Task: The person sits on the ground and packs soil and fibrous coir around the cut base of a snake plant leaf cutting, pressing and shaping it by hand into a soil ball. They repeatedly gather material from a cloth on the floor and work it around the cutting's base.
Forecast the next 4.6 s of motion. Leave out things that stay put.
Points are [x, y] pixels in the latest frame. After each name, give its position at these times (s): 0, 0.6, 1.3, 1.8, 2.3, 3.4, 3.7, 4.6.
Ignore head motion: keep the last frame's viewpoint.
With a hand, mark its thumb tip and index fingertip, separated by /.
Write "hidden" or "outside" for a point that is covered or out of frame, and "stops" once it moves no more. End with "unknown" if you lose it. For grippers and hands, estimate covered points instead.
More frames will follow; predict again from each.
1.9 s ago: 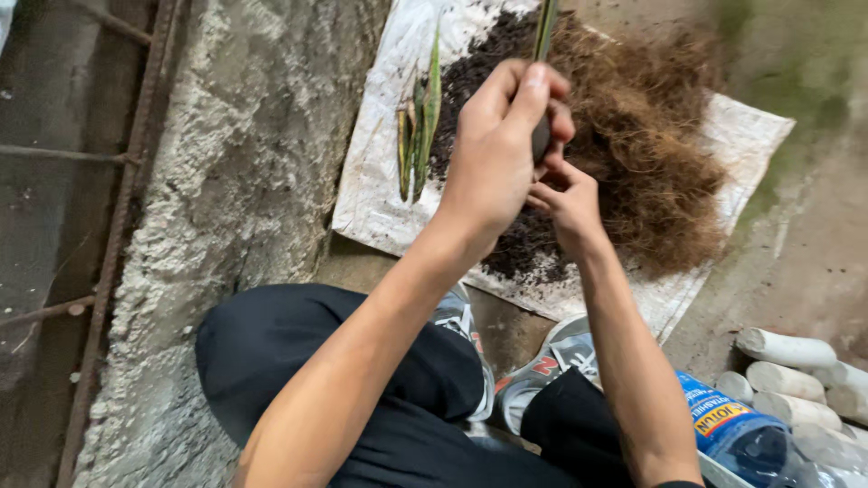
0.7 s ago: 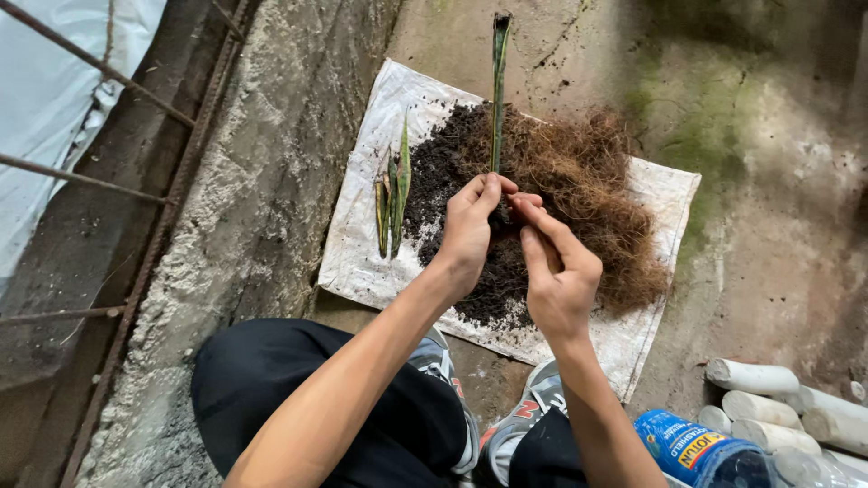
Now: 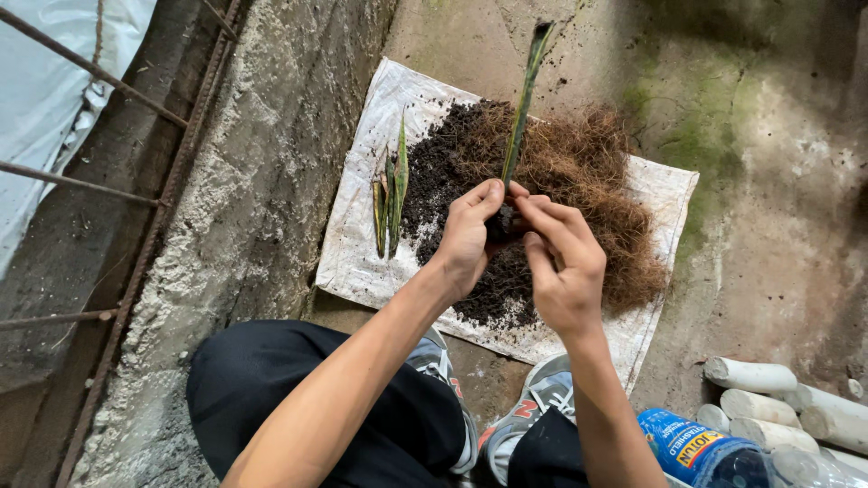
snake plant leaf cutting with soil ball: [515, 138] [524, 128] [526, 152] [521, 169] [478, 155] [465, 148] [476, 146] [478, 148]
left hand: [495, 181]/[521, 197] [498, 175]/[523, 191] [499, 192]/[519, 209] [495, 210]/[512, 227] [460, 197]/[480, 208] [459, 189]/[482, 198] [467, 189]/[488, 201] [470, 193]/[496, 198]
right hand: [529, 237]/[521, 202] [524, 238]/[521, 206] [523, 234]/[546, 195] [512, 250]/[529, 210] [495, 262]/[516, 209] [486, 255]/[511, 217] [485, 256]/[502, 224] [479, 255]/[508, 227]

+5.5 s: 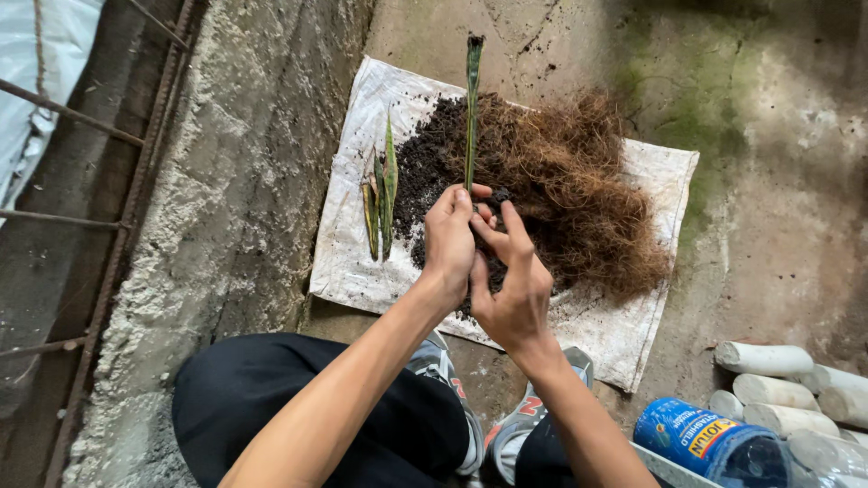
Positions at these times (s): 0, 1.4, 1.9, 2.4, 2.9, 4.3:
snake plant leaf cutting with soil ball: [471, 146] [490, 144] [486, 145] [480, 141] [483, 136] [487, 135]
left hand: [459, 189]/[488, 194] [473, 189]/[500, 192] [471, 186]/[497, 187] [475, 180]/[495, 178] [475, 180]/[495, 180] [481, 179]/[502, 184]
right hand: [479, 250]/[514, 204] [492, 231]/[530, 179] [489, 230]/[525, 179] [487, 227]/[529, 186] [489, 223]/[519, 196] [496, 223]/[519, 207]

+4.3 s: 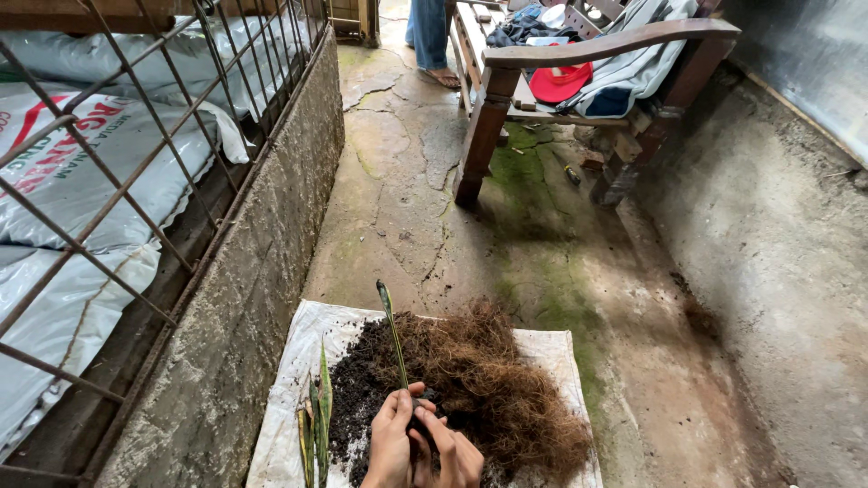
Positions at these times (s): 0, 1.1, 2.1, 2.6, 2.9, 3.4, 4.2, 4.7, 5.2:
snake plant leaf cutting with soil ball: [399, 355] [387, 366] [385, 366] [390, 363] [389, 362] [385, 362] [378, 361] [383, 353] [387, 362]
left hand: [402, 392]/[421, 392] [392, 397]/[413, 402] [388, 394]/[409, 399] [392, 382]/[413, 389] [392, 383]/[413, 388] [390, 387]/[410, 392] [384, 389]/[404, 393] [390, 389]/[407, 394] [383, 386]/[407, 389]
right hand: [416, 428]/[430, 409] [410, 433]/[418, 416] [410, 441]/[413, 416] [404, 426]/[400, 403] [411, 428]/[412, 403] [412, 429]/[407, 408] [406, 435]/[406, 418] [410, 424]/[414, 423] [464, 428]/[463, 425]

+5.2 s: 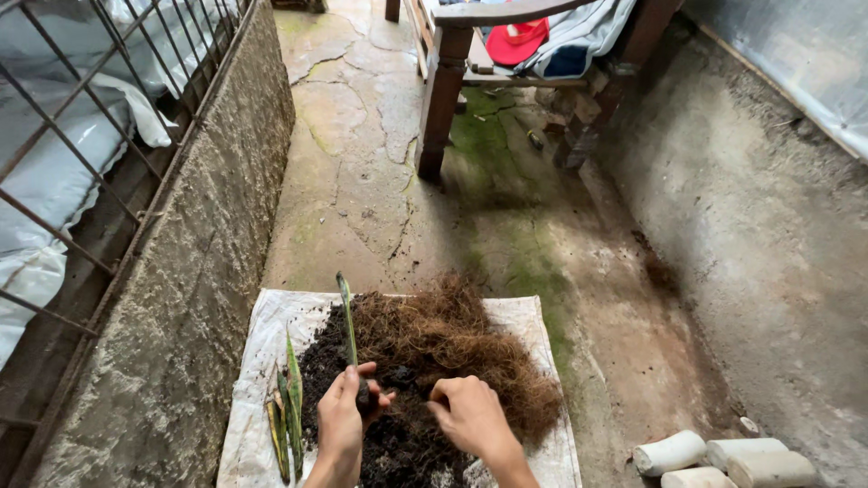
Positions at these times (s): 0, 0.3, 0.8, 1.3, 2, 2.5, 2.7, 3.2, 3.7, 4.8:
snake plant leaf cutting with soil ball: [351, 344] [360, 338] [362, 336] [355, 338] [380, 321] [387, 320] [388, 320] [394, 320] [391, 320] [378, 318]
left hand: [348, 369]/[374, 369] [354, 368]/[384, 367] [364, 370]/[392, 368] [368, 371]/[391, 373] [375, 367]/[401, 351] [376, 367]/[406, 353] [375, 368]/[405, 353] [381, 369]/[409, 355] [380, 367]/[408, 355] [373, 366]/[401, 357]
right hand: [434, 401]/[433, 398] [425, 390]/[430, 383] [381, 412]/[378, 381] [396, 403]/[383, 382] [394, 412]/[395, 367] [396, 415]/[399, 367] [394, 415]/[395, 375] [393, 416]/[398, 375] [393, 411]/[403, 376] [387, 411]/[400, 381]

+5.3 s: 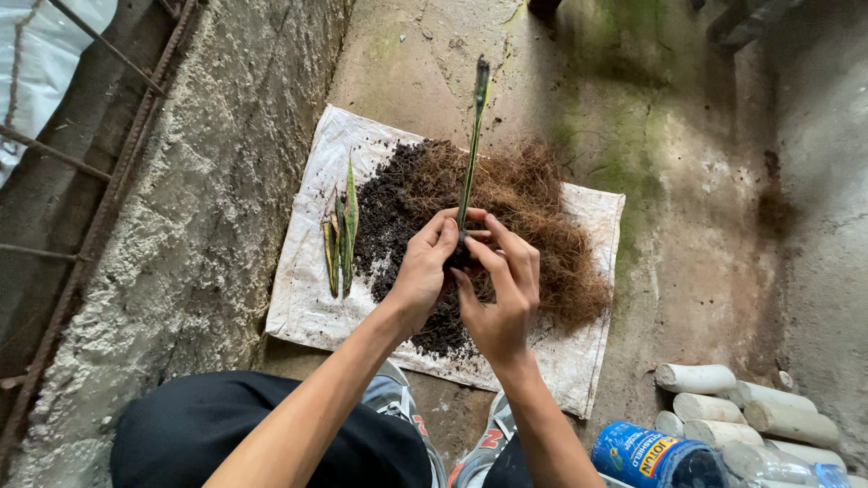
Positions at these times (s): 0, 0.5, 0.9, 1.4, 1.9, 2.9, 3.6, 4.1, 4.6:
snake plant leaf cutting with soil ball: [471, 165] [473, 166] [475, 172] [474, 185] [463, 212] [434, 179] [444, 205] [431, 200] [430, 194]
left hand: [450, 217]/[480, 217] [454, 220]/[479, 219] [456, 227]/[480, 226] [453, 225]/[477, 229] [441, 232]/[461, 236] [424, 213]/[453, 213] [426, 226]/[457, 233] [417, 226]/[448, 233] [417, 230]/[449, 237]
right hand: [455, 266]/[474, 239] [450, 269]/[472, 242] [474, 260]/[482, 243] [471, 257]/[473, 245] [472, 259]/[479, 255] [511, 280]/[535, 262] [458, 285]/[507, 287] [452, 281]/[471, 269] [455, 284]/[462, 269]

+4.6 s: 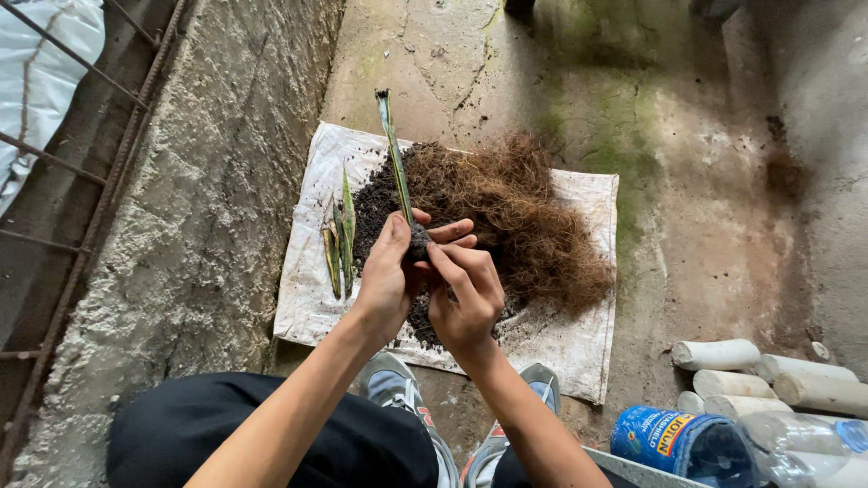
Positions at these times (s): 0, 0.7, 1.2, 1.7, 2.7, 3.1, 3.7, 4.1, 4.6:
snake plant leaf cutting with soil ball: [400, 179] [411, 163] [413, 167] [419, 169] [402, 157] [407, 158] [409, 158] [430, 162] [475, 179]
left hand: [394, 215]/[427, 220] [412, 219]/[439, 227] [400, 222]/[436, 229] [400, 217]/[434, 228] [395, 210]/[423, 225] [396, 212]/[424, 227] [397, 208]/[424, 218] [390, 205]/[435, 219] [411, 221]/[447, 238]
right hand: [433, 263]/[434, 245] [433, 259]/[436, 249] [425, 260]/[435, 255] [427, 262]/[440, 255] [418, 265]/[426, 259] [418, 262]/[427, 256] [456, 242]/[468, 232] [453, 239]/[457, 224] [445, 247]/[435, 222]

